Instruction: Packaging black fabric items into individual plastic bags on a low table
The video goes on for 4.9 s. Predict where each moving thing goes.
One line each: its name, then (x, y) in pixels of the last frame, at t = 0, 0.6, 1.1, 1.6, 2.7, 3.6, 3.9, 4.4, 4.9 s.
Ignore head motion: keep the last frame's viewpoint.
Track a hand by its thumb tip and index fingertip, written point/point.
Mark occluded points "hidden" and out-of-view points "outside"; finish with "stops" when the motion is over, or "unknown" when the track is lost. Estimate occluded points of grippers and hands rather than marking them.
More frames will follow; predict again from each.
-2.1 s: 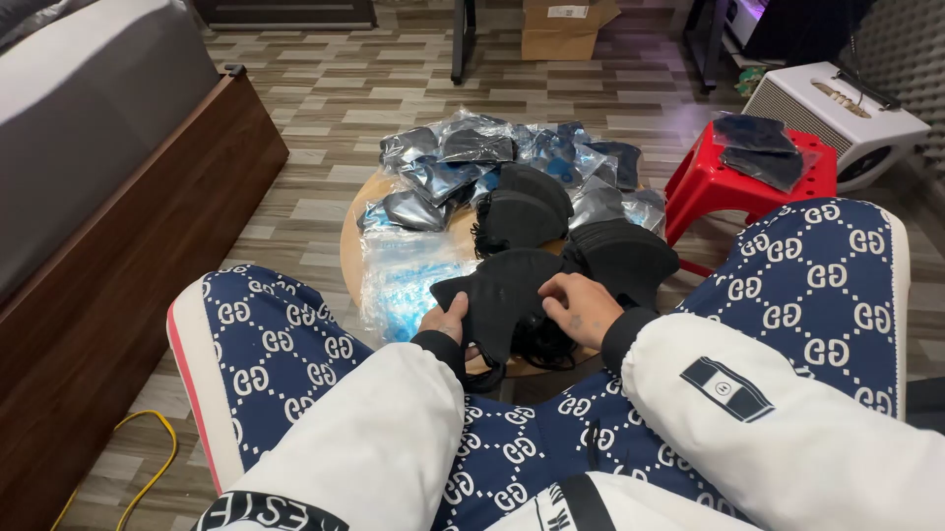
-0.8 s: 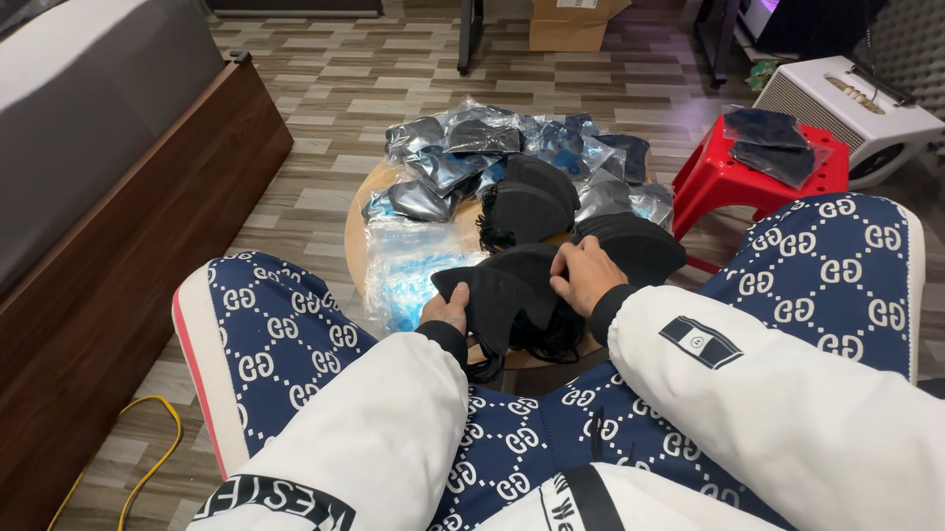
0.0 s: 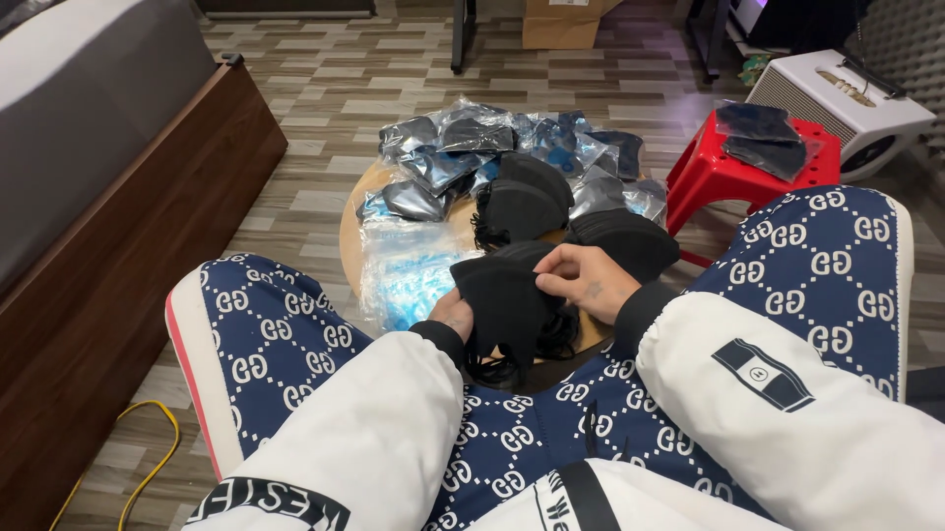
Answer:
stack of black fabric masks: (499, 299) (508, 300) (513, 296) (515, 291) (483, 294) (478, 293) (478, 295) (467, 281) (503, 297)
black fabric mask: hidden hidden hidden hidden hidden (524, 270) (531, 275) (517, 303) (512, 295)
left hand: (488, 279)/(480, 280) (469, 237)/(472, 279) (476, 247)/(481, 262) (467, 244)/(490, 241) (470, 278)/(453, 288) (470, 278)/(455, 287) (466, 281)/(451, 289) (476, 270)/(459, 282) (488, 286)/(482, 281)
right hand: (541, 284)/(539, 276) (548, 282)/(552, 279) (535, 272)/(534, 281) (536, 270)/(533, 283) (540, 303)/(538, 273) (549, 295)/(544, 289) (557, 272)/(554, 257) (542, 274)/(533, 267) (537, 275)/(542, 271)

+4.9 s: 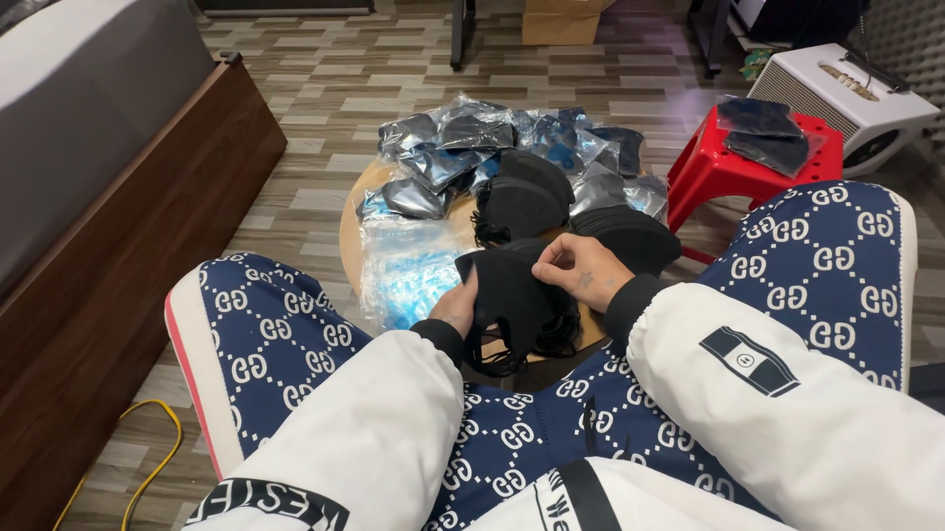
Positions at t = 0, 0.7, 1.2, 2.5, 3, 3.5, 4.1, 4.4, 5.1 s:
stack of black fabric masks: (502, 294) (504, 287) (507, 291) (469, 293) (469, 292) (465, 276) (505, 291) stops
black fabric mask: hidden hidden hidden (524, 274) (533, 275) (512, 300) (512, 289) (509, 291) hidden
left hand: (487, 283)/(481, 278) (451, 236)/(475, 231) (462, 235)/(488, 241) (447, 275)/(436, 283) (442, 280)/(433, 286) (465, 263)/(448, 276) (465, 257)/(474, 273) (480, 254)/(473, 274) (457, 247)/(482, 245)
right hand: (536, 272)/(541, 268) (532, 260)/(527, 273) (532, 263)/(529, 282) (546, 299)/(542, 287) (553, 268)/(549, 257) (537, 276)/(527, 267) (533, 269)/(538, 268) (530, 262)/(537, 258) (531, 258)/(524, 278)

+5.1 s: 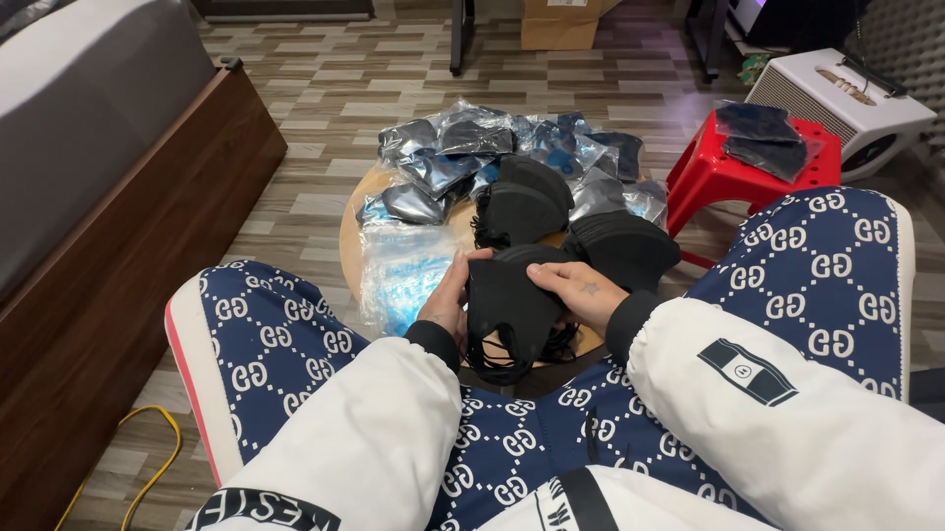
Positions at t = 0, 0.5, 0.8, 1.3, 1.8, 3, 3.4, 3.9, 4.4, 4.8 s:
stack of black fabric masks: (509, 301) (498, 298) (475, 298) (468, 298) (473, 301) (502, 301) (509, 300) (510, 296) (509, 299) (480, 302)
black fabric mask: hidden hidden hidden (522, 277) (525, 281) (514, 298) (512, 298) hidden hidden hidden
left hand: (457, 255)/(482, 252) (484, 287)/(470, 297) (455, 284)/(444, 293) (446, 282)/(434, 292) (456, 284)/(441, 294) (490, 283)/(485, 287) (488, 264)/(481, 286) (460, 250)/(484, 243) (513, 280)/(495, 290) (461, 287)/(446, 297)
right hand: (530, 265)/(523, 285) (531, 275)/(534, 280) (540, 307)/(541, 286) (537, 318)/(535, 293) (546, 290)/(547, 284) (536, 283)/(542, 280) (538, 276)/(543, 273) (539, 274)/(532, 289) (535, 272)/(531, 285) (544, 306)/(544, 290)

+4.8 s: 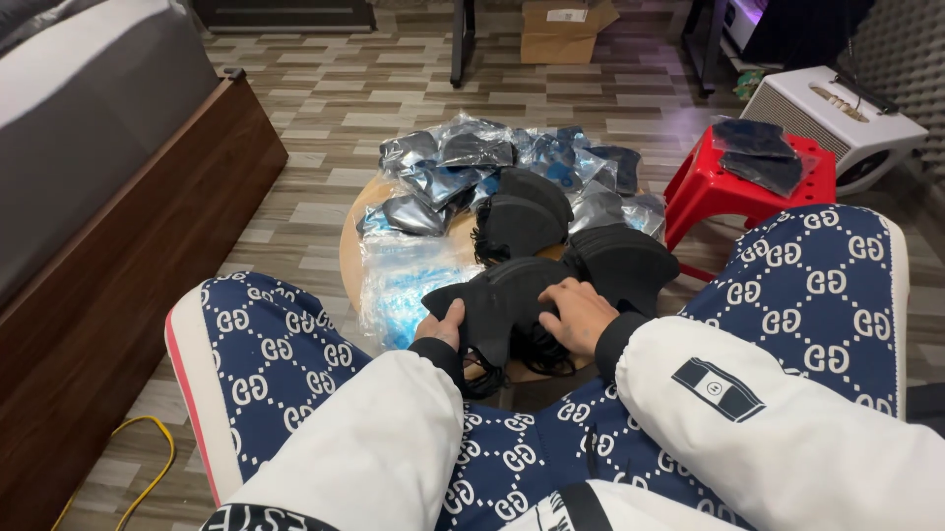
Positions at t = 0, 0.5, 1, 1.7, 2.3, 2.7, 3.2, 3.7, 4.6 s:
stack of black fabric masks: (480, 313) (476, 312) (475, 312) (459, 299) (500, 309) (511, 309) (512, 305) (527, 321) (560, 270)
black fabric mask: hidden hidden (523, 286) (567, 283) (512, 304) (513, 307) hidden hidden hidden
left hand: (461, 297)/(445, 307) (461, 294)/(445, 305) (458, 294)/(443, 304) (436, 285)/(423, 299) (493, 290)/(486, 296) (489, 277)/(478, 296) (458, 261)/(482, 250) (502, 300)/(498, 287) (470, 332)/(443, 319)
right hand: (544, 317)/(544, 301) (540, 321)/(539, 295) (539, 317)/(538, 303) (587, 255)/(582, 247) (534, 285)/(539, 282) (532, 279)/(537, 275) (531, 272)/(524, 294) (528, 277)/(533, 281) (572, 261)/(582, 259)

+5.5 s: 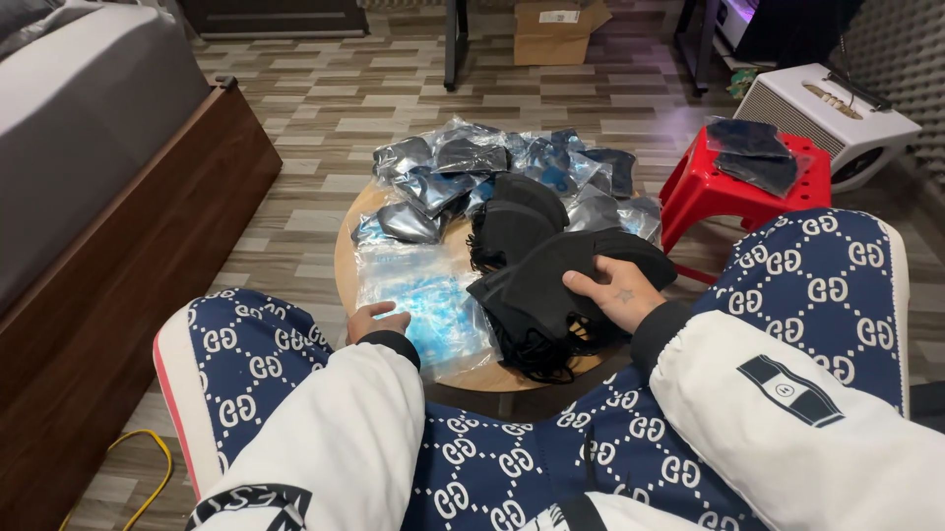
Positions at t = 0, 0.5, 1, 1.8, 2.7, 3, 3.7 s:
stack of black fabric masks: (549, 283) (546, 285) (540, 256) (531, 311) (521, 284) (512, 285) (487, 286)
clear plastic bag: (424, 305) (424, 307) (486, 331) (511, 311) (499, 291) (489, 299) (495, 284)
left hand: (394, 310)/(384, 309) (406, 291)/(391, 282) (472, 298)/(462, 293) (521, 314)/(509, 297) (474, 274)/(427, 244) (490, 291)/(477, 279) (473, 273)/(447, 263)
right hand: (564, 271)/(569, 275) (553, 281)/(557, 273) (560, 251)/(555, 233) (538, 302)/(524, 288) (558, 279)/(550, 273) (543, 287)/(545, 290) (579, 246)/(574, 257)

